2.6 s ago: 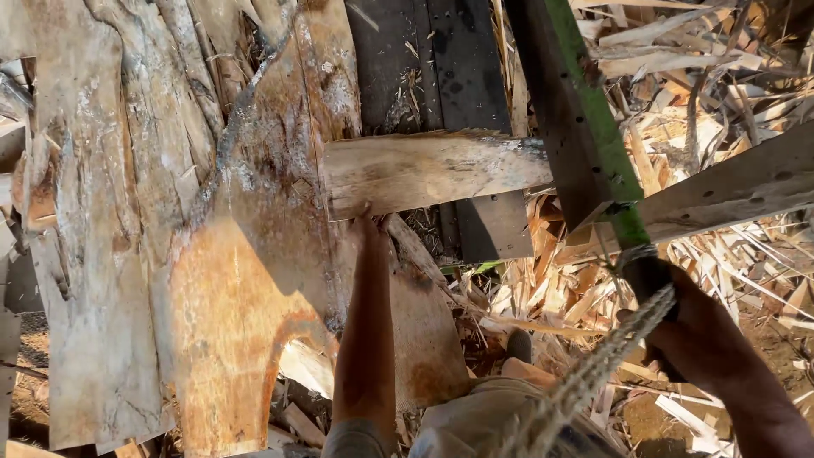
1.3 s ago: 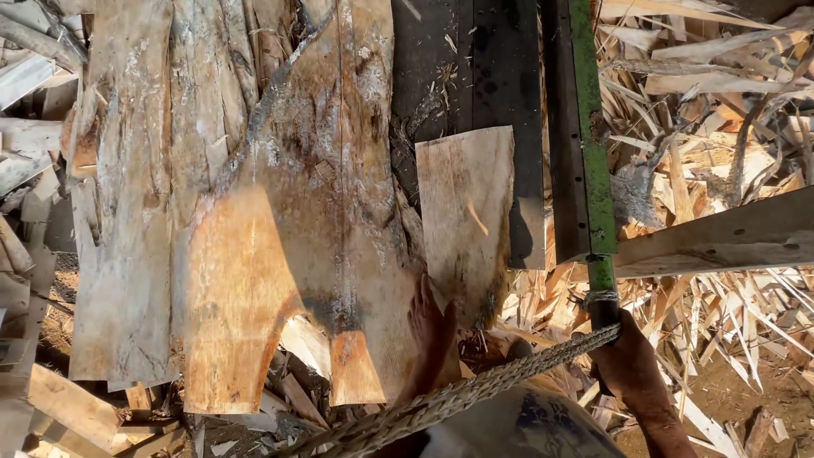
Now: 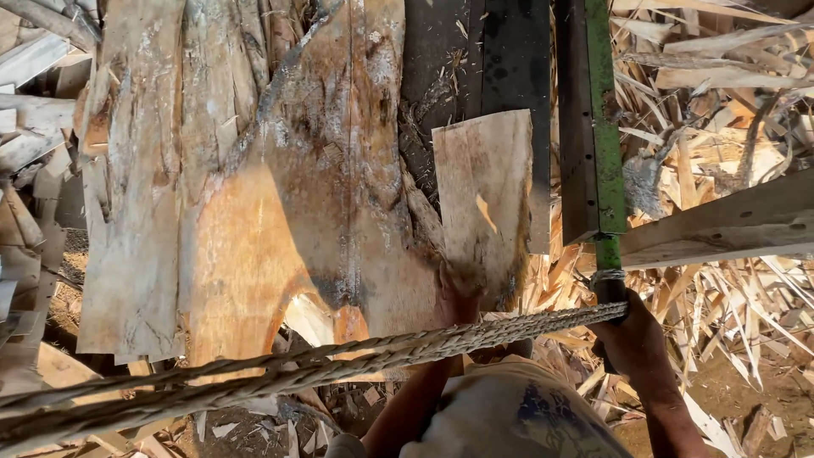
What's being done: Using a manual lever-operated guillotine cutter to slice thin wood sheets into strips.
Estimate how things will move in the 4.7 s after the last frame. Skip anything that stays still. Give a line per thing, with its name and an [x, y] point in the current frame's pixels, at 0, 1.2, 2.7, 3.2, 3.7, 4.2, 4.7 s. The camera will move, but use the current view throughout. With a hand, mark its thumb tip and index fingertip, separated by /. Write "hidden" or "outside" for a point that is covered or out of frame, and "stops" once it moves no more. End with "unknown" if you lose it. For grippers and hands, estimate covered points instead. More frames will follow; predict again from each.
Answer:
green guillotine cutter lever: [605, 140] [599, 118] hidden [624, 180] [610, 113] [633, 108] [633, 108]
short rectangular wood sheet: [483, 204] [513, 124] outside stops
large notched wood sheet: [328, 197] [328, 197] [328, 197] [316, 188] [337, 203] [325, 206] [354, 206]
left hand: [478, 283]/[441, 257] [489, 181]/[480, 161] [161, 173]/[145, 188] [377, 260]/[345, 239] [349, 301]/[317, 289] [329, 292]/[324, 282] [384, 289]/[382, 277]
right hand: [588, 314]/[605, 299] [589, 291]/[615, 266] unknown

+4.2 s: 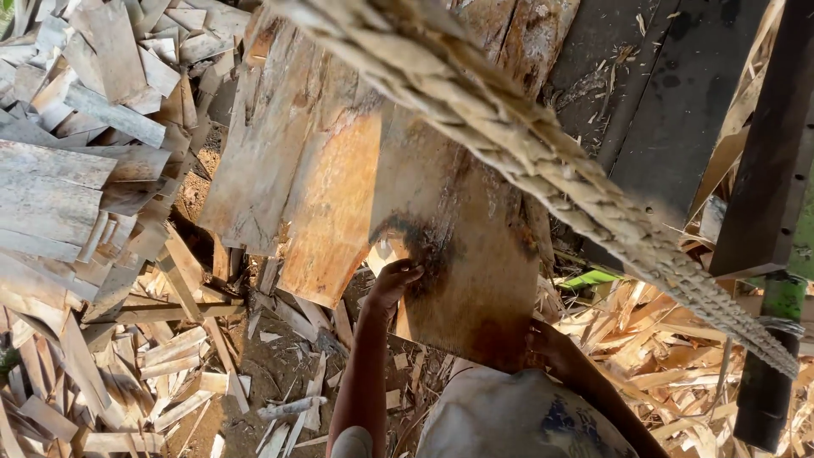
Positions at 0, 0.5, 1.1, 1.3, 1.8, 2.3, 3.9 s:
large notched wood sheet: [439, 191] [470, 198] [549, 179] [553, 172] [526, 172] [548, 177] [578, 192]
small wood offcut: hidden [681, 237] [681, 237] [681, 237] [682, 201] [678, 263] hidden
left hand: [420, 271]/[416, 261] [472, 285]/[471, 273] [509, 296]/[509, 293] [484, 284]/[489, 272] [455, 269]/[461, 257] [506, 303]/[518, 287] [573, 307]/[568, 293]
right hand: [529, 333]/[523, 320] [578, 323]/[577, 314] [654, 364]/[643, 354] [612, 360]/[614, 349] [656, 225]/[710, 202] [701, 304]/[708, 300] unknown

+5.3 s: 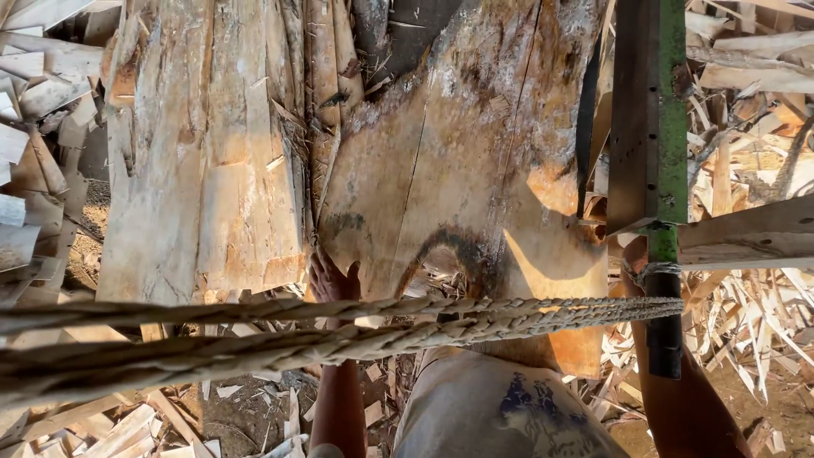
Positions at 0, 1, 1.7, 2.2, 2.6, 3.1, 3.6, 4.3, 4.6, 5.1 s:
green guillotine cutter lever: [672, 127] [674, 88] [657, 80] [652, 81] [666, 76] [653, 82] [640, 95] [642, 100] [614, 135] [651, 103]
large notched wood sheet: [464, 178] [470, 174] [465, 180] [482, 171] [483, 158] [487, 138] [518, 126] [522, 119] [527, 117] [527, 134]
left hand: [358, 258]/[314, 246] [332, 337]/[302, 327] [307, 328]/[316, 316] [347, 270]/[349, 262] [375, 277]/[375, 269] [388, 246]/[387, 232] [416, 237]/[411, 227] [416, 224]/[411, 217] [413, 225]/[409, 222] [419, 251]/[422, 236]
right hand: [695, 242]/[685, 231] [649, 343]/[630, 320] [621, 320]/[638, 307] [624, 320]/[637, 308] [626, 319]/[638, 310] [624, 324]/[634, 314] [613, 325]/[626, 318] [616, 334]/[637, 318] [574, 328]/[604, 313] [609, 327]/[631, 319]

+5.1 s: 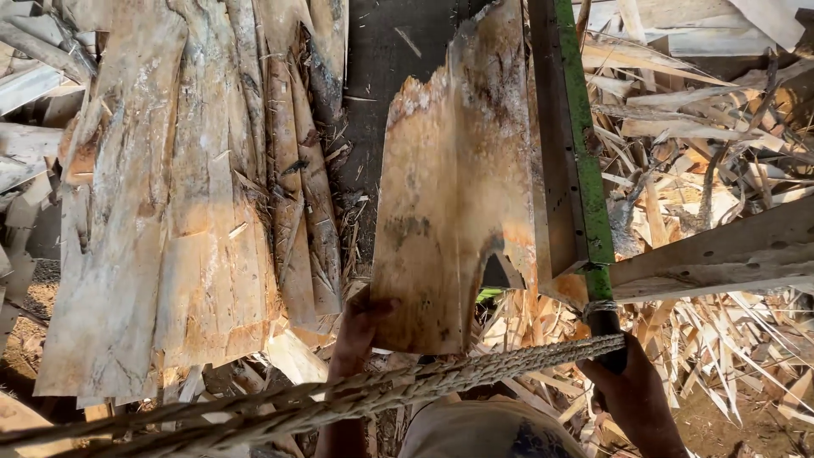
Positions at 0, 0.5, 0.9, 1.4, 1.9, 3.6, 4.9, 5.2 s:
green guillotine cutter lever: [584, 159] [589, 160] [585, 166] [573, 179] [589, 174] [600, 159] stops
large notched wood sheet: [483, 184] hidden hidden hidden hidden [578, 201] [724, 199] [735, 186]
pointed wood strip: [417, 223] [496, 230] [501, 214] [500, 187] [412, 195] [386, 210] stops
wide tapered wood sheet: hidden hidden hidden hidden hidden [595, 212] [766, 189] [779, 174]
left hand: [395, 303]/[396, 286] [463, 311]/[461, 299] [475, 290]/[472, 284] [480, 255]/[476, 249] [407, 277]/[402, 274] unknown
right hand: [580, 359]/[600, 348] [585, 357]/[602, 347] [581, 356]/[603, 335] [573, 356]/[597, 336] [581, 363]/[606, 333] [598, 282]/[598, 260] [704, 285]/[714, 274] [709, 284]/[711, 276]

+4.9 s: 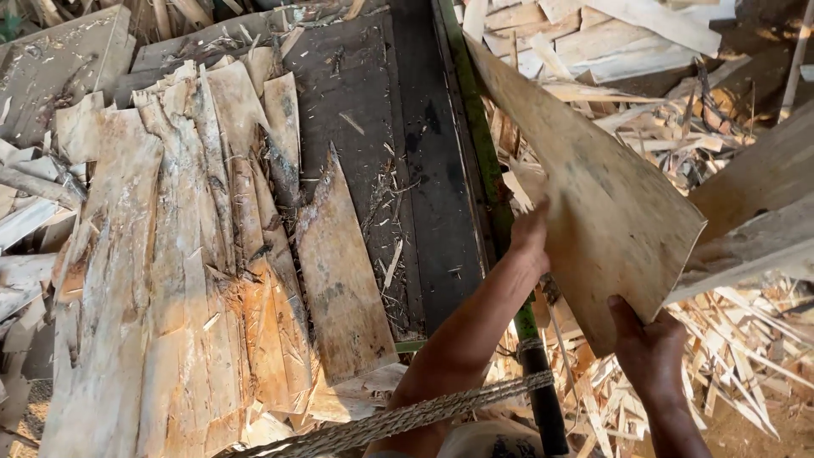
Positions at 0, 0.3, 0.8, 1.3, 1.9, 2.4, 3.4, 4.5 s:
green guillotine cutter lever: [496, 210] [496, 210] [496, 210] [496, 210] [496, 210] [496, 210] [496, 210] [484, 194]
large notched wood sheet: [617, 223] [625, 210] [605, 204] [586, 198] [566, 189] [593, 185] [395, 95] [419, 185]
wide tapered wood sheet: [610, 216] [622, 202] [618, 189] [392, 206] [299, 239] stops
left hand: [538, 194]/[536, 202] [558, 213]/[538, 198] [519, 165]/[504, 143] [329, 204]/[313, 176] [486, 215]/[503, 229] [564, 201]/[565, 203] [379, 191]/[372, 169] [407, 282]/[394, 257]
right hand: [616, 302]/[625, 290] [620, 300]/[623, 293] [588, 311]/[596, 289] [598, 326]/[600, 302] [557, 253]/[561, 216] [572, 285]/[567, 252] [590, 314]/[573, 304] [507, 366]/[524, 313]

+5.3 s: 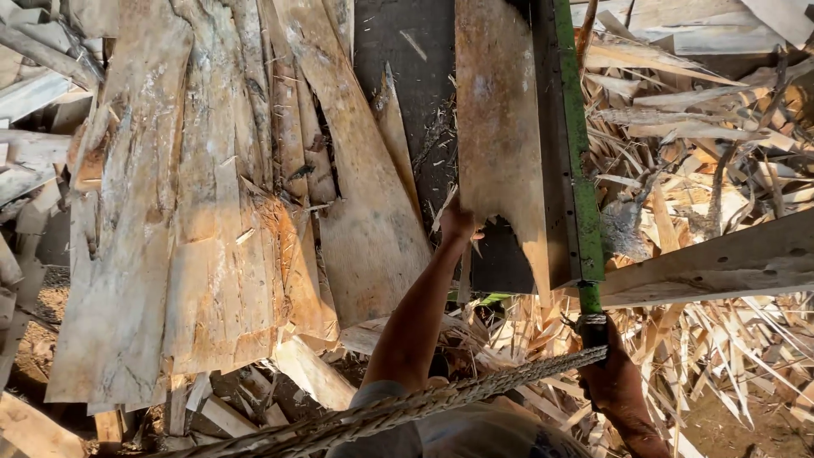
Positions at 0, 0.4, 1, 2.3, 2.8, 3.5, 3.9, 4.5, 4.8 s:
green guillotine cutter lever: [582, 184] [586, 169] [557, 190] [577, 179] [575, 179] [564, 182] [557, 193] [552, 187] [571, 166]
large notched wood sheet: [499, 114] [495, 120] [483, 128] [378, 190] [386, 194] [361, 216] [378, 193] [374, 204] [380, 207]
left hand: [463, 216]/[463, 186] [462, 214]/[459, 183] [459, 213]/[457, 201] [415, 224]/[422, 225] [455, 226]/[449, 225] [418, 229]/[418, 233] [449, 217]/[443, 217] [437, 225]/[432, 228] [435, 227]/[429, 227]
right hand: [578, 347]/[598, 315] [592, 351]/[606, 313] [557, 359]/[575, 333] [565, 360]/[585, 334] [562, 359]/[585, 335] [554, 361]/[581, 335] [552, 363]/[577, 336] [555, 355]/[576, 330] [577, 351]/[602, 324]

